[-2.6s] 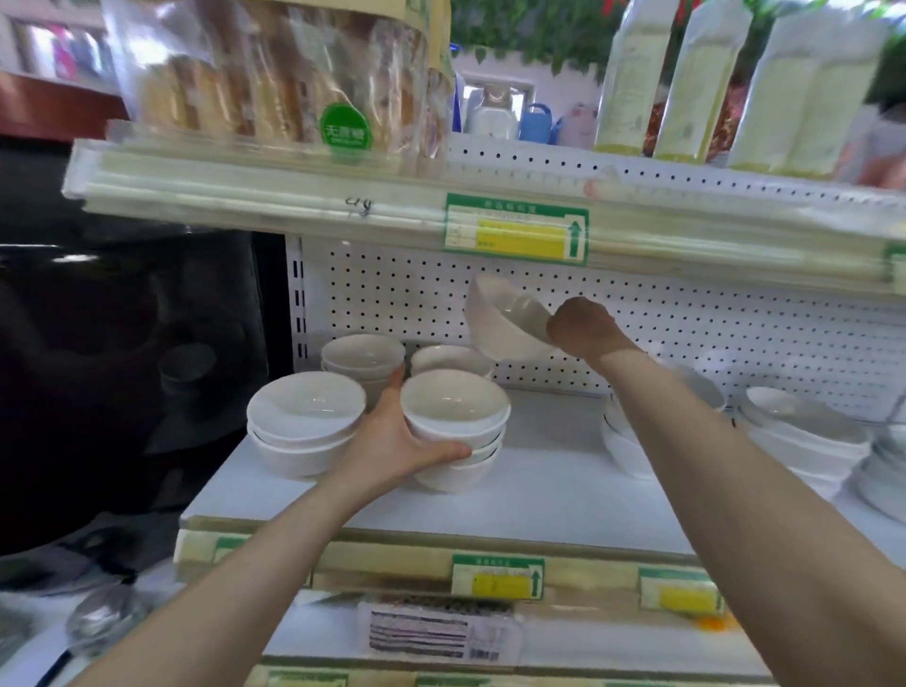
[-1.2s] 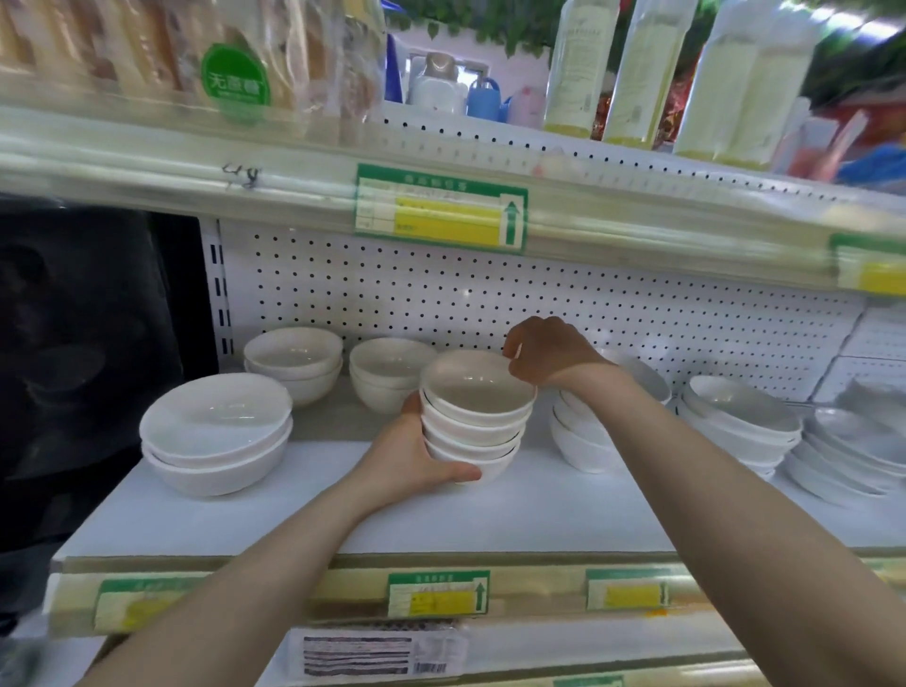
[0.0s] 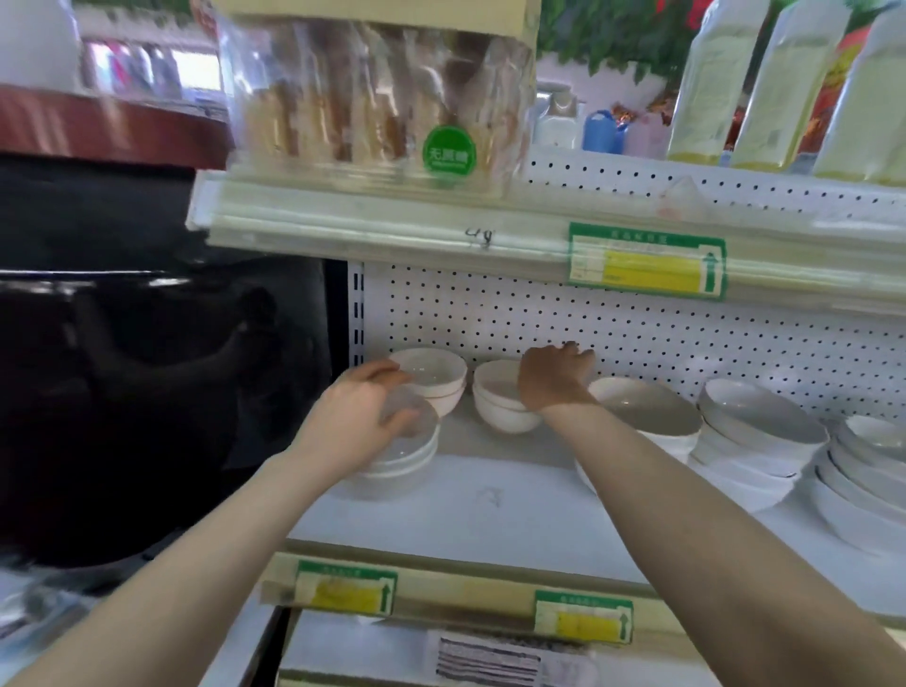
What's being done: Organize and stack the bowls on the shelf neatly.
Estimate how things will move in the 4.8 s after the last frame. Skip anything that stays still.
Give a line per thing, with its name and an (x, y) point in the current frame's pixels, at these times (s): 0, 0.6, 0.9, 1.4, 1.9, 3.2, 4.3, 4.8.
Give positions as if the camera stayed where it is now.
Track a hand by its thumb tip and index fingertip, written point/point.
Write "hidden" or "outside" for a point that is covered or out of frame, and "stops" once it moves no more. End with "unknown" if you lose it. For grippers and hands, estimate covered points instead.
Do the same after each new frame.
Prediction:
pair of small white bowls: (504, 395) (503, 389) (513, 345) (427, 339) (425, 345) (425, 348) (412, 360) (412, 360)
pair of white bowls: (396, 446) (396, 446) (396, 446) (396, 446) (396, 446) (396, 446) (382, 444) (450, 348)
left hand: (414, 408)/(407, 370) (405, 373)/(402, 355) (404, 363)/(395, 361) (403, 368)/(393, 397) (396, 374)/(392, 387) (398, 374)/(399, 393) (319, 442)/(342, 431) (390, 423)/(385, 377)
right hand: (539, 380)/(541, 375) (535, 381)/(537, 385) (546, 338)/(555, 337) (474, 334)/(470, 342) (469, 349)/(463, 358) (465, 356)/(462, 361) (438, 429)/(427, 441) (499, 349)/(498, 353)

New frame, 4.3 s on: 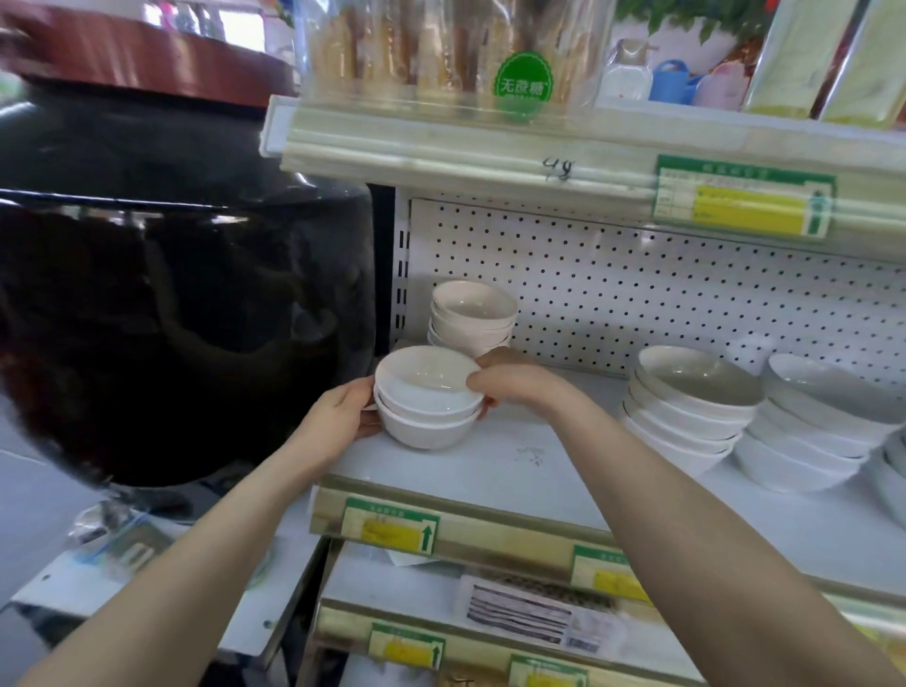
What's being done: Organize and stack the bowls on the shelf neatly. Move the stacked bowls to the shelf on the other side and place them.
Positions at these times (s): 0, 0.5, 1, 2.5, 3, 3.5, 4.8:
pair of small white bowls: (474, 310) (474, 310) (474, 310) (490, 315) (503, 398) (511, 419) (565, 388)
pair of small white bowls: (474, 344) (474, 344) (474, 344) (478, 369) (493, 428) (497, 441) (511, 436)
pair of white bowls: (428, 395) (498, 306) (478, 281) (481, 302) (506, 336) stops
left hand: (365, 391)/(387, 383) (435, 377)/(431, 332) (461, 355)/(426, 316) (479, 389)/(473, 337) (495, 443)/(476, 375) (511, 462)/(486, 383) (512, 454)/(495, 372)
right hand: (482, 386)/(470, 398) (549, 308)/(548, 312) (526, 280)/(519, 284) (520, 267)/(517, 303) (555, 307)/(550, 345) (579, 298)/(542, 331) (571, 307)/(517, 325)

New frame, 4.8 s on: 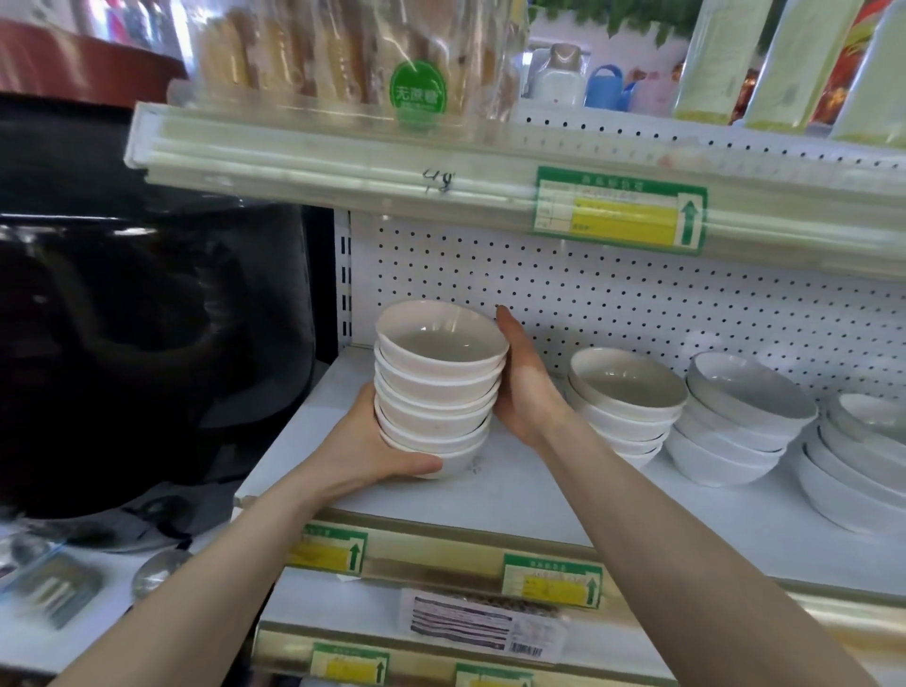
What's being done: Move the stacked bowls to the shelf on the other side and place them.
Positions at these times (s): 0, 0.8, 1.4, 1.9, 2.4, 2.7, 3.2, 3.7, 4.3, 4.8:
pair of small white bowls: (433, 409) (671, 560) outside outside outside outside outside outside outside outside
pair of small white bowls: (433, 448) (652, 610) outside outside outside outside outside outside outside outside
pair of white bowls: (440, 350) (717, 469) outside outside outside outside outside outside outside outside
left hand: (440, 464)/(424, 381) (690, 681)/(645, 483) outside outside outside outside outside outside outside outside
right hand: (500, 314)/(449, 332) (849, 432)/(739, 419) outside unknown

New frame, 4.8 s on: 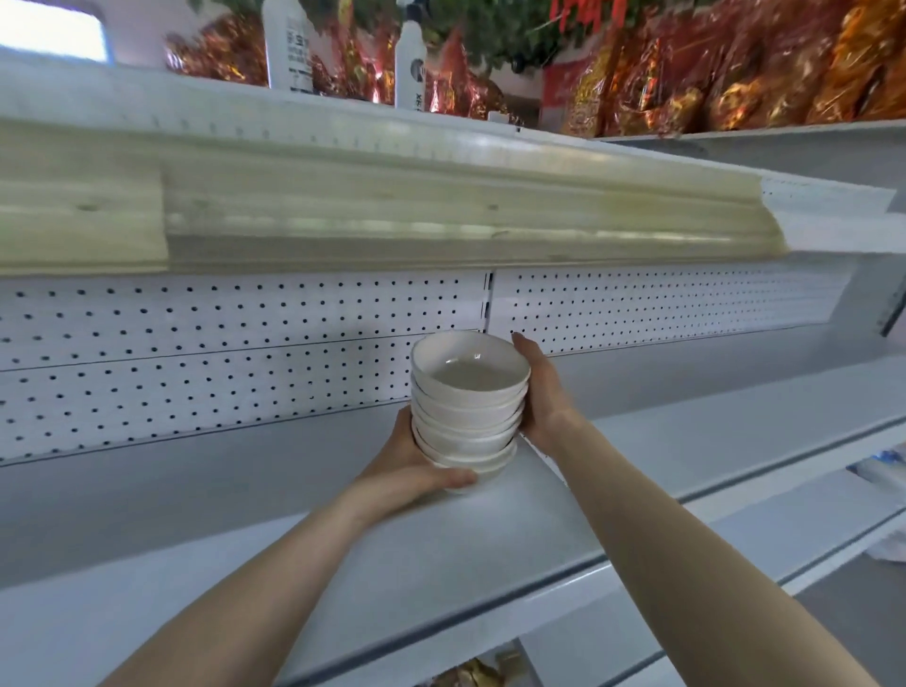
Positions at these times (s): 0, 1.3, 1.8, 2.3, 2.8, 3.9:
pair of small white bowls: (467, 426) (467, 420) (464, 424) (448, 424) (448, 424) hidden
pair of white bowls: (470, 374) (469, 366) (465, 368) (410, 394) (410, 394) hidden
left hand: (472, 479)/(446, 404) (482, 447)/(459, 397) (471, 452)/(464, 396) (311, 430)/(302, 368) outside unknown
right hand: (513, 336)/(475, 357) (500, 341)/(472, 338) (498, 338)/(477, 336) (403, 349)/(389, 321) outside unknown

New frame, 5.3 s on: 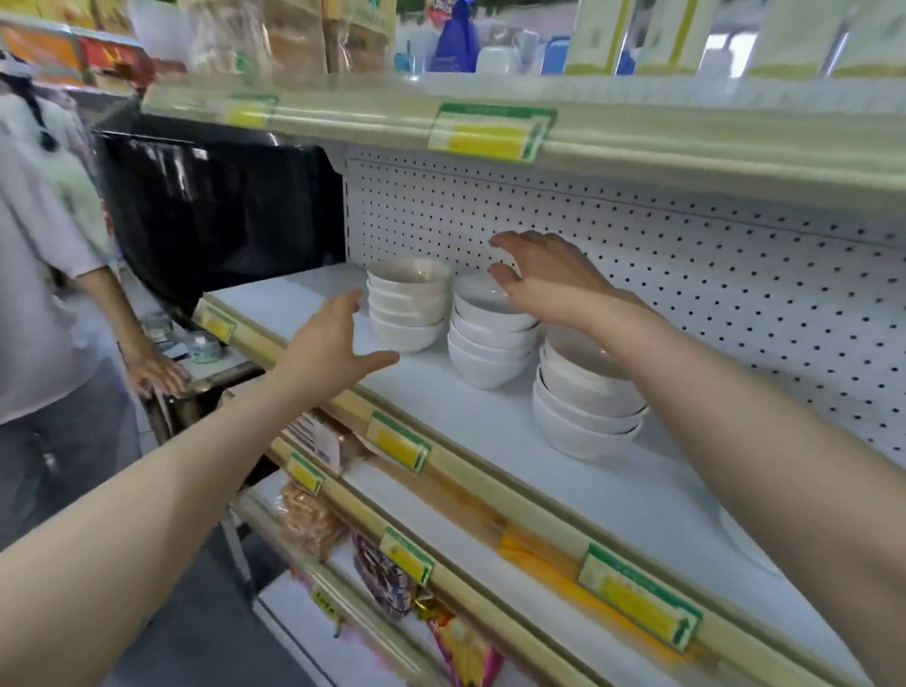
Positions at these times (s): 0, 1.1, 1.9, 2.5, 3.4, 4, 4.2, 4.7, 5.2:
white bowl: (409, 275) (381, 271) (355, 260) (464, 330) hidden hidden hidden hidden hidden
stack of three white bowls: (408, 319) (370, 306) (343, 297) (440, 387) hidden hidden hidden hidden hidden
left hand: (397, 353)/(360, 289) (365, 326)/(377, 283) (334, 332)/(351, 286) (399, 427)/(467, 355) unknown
right hand: (498, 261)/(493, 235) (418, 251)/(418, 265) (404, 259)/(393, 267) (541, 338)/(526, 346) unknown

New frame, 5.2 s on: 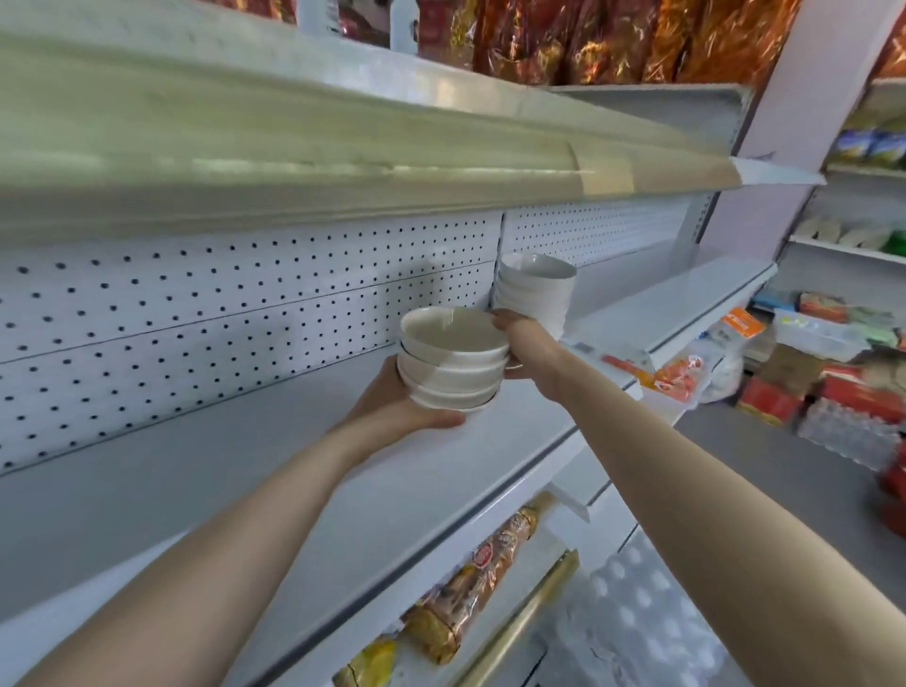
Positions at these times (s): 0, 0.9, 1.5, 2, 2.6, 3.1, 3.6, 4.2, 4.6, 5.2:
white bowl: (453, 336) (472, 314) (482, 320) (482, 320) (482, 320) hidden hidden hidden hidden hidden
stack of three white bowls: (450, 384) (473, 356) (481, 357) (481, 357) hidden hidden hidden hidden hidden hidden
left hand: (462, 418)/(459, 364) (490, 374)/(460, 328) (426, 375)/(405, 334) (55, 627)/(27, 509) unknown
right hand: (493, 321)/(474, 322) (490, 302)/(471, 303) (486, 296)/(470, 276) (284, 456)/(235, 415) unknown

